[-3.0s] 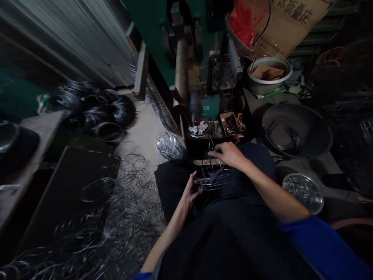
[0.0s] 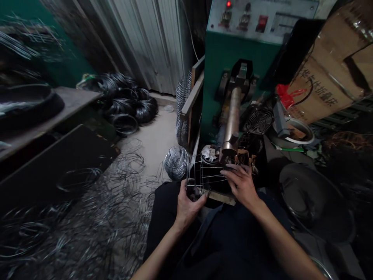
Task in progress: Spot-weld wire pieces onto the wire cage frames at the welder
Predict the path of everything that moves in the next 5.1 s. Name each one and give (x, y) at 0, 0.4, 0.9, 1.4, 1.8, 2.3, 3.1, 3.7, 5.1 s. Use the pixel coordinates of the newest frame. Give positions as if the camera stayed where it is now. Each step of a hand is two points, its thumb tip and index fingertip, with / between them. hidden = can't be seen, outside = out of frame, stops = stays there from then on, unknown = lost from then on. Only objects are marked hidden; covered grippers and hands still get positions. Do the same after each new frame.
wire cage frame: (207, 174) (207, 171) (207, 169) (207, 169) (210, 189) (212, 236) (212, 206) (210, 189) (206, 166)
short wire piece: hidden hidden hidden hidden hidden hidden (269, 208) (226, 182) (223, 163)
left hand: (206, 192)/(194, 181) (204, 189)/(193, 179) (203, 183)/(193, 173) (203, 187)/(186, 169) (198, 209)/(188, 200) (190, 242)/(190, 216) (202, 204)/(202, 204) (197, 188)/(198, 186) (187, 170)/(189, 167)
right hand: (227, 176)/(220, 173) (225, 173)/(218, 170) (227, 167)/(226, 167) (243, 168)/(240, 168) (290, 217)/(289, 215) outside (272, 214)/(267, 207) (230, 191)/(222, 187) (224, 171)/(218, 168)

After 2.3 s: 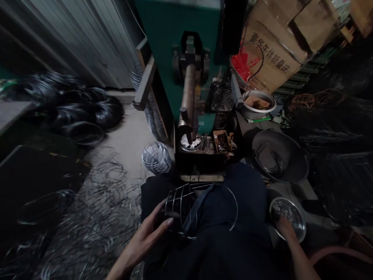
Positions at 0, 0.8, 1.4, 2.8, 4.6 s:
wire cage frame: (194, 208) (191, 186) (186, 171) (176, 151) (175, 155)
short wire piece: hidden (240, 172) (201, 162) (191, 144) hidden
left hand: (171, 220)/(172, 200) (180, 186)/(183, 187) (172, 174)/(176, 172) (157, 160)/(161, 157) unknown
right hand: (275, 218)/(274, 220) (242, 175)/(239, 172) (206, 168)/(197, 167) (193, 151)/(188, 150) (205, 146)/(207, 145)

